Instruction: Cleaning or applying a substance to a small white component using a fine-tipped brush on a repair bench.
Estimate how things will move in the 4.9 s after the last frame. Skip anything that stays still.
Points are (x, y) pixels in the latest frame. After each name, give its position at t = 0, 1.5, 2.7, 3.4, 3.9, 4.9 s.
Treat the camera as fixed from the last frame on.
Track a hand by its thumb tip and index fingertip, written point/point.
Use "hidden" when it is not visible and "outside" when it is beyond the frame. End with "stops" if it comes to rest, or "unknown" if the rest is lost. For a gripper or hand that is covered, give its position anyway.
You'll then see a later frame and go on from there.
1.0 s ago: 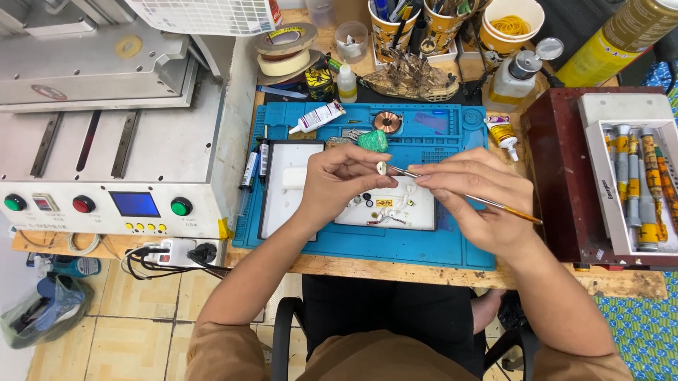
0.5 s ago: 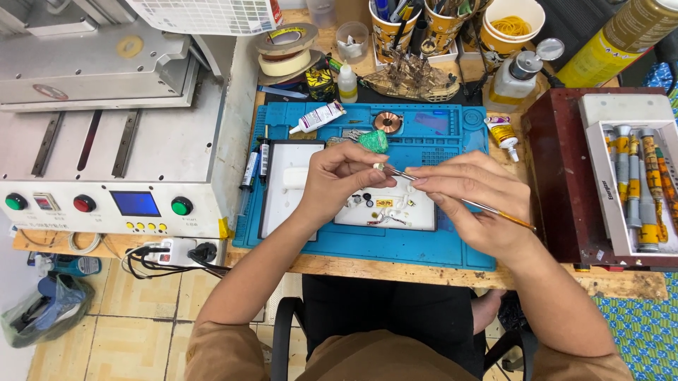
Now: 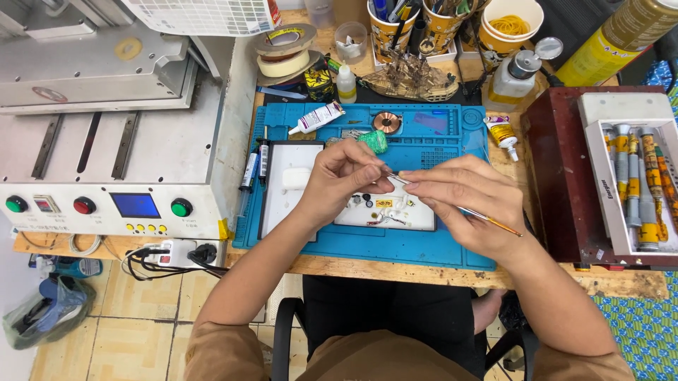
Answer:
slim metal tool with orange-taped end: (456, 206) (451, 207) (465, 195) (464, 193) (501, 139) (463, 149)
small white component: hidden (378, 165) (379, 171) (385, 171) (421, 149) (389, 165)
left hand: (377, 168)/(380, 165) (389, 176)/(385, 154) (390, 180)/(384, 164) (398, 183)/(391, 163) (395, 195)/(397, 175) (394, 169)/(392, 143)
right hand: (416, 186)/(405, 192) (416, 187)/(404, 190) (424, 180)/(413, 185) (428, 177)/(417, 181) (485, 131)/(473, 135) (443, 142)/(433, 147)

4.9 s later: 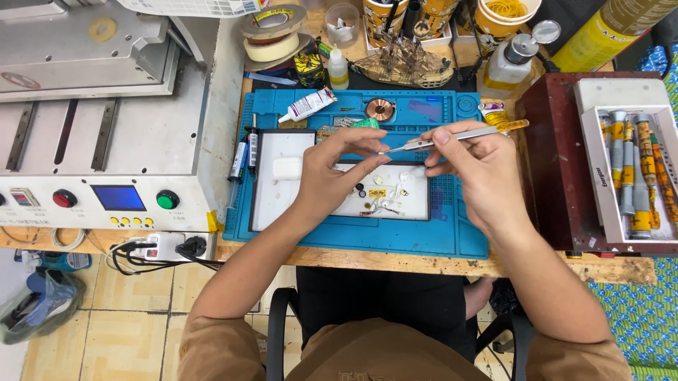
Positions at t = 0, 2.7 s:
slim metal tool with orange-taped end: (458, 137) outside
left hand: (387, 158)/(385, 131) (378, 140)/(380, 130)
right hand: (437, 130)/(427, 134) outside

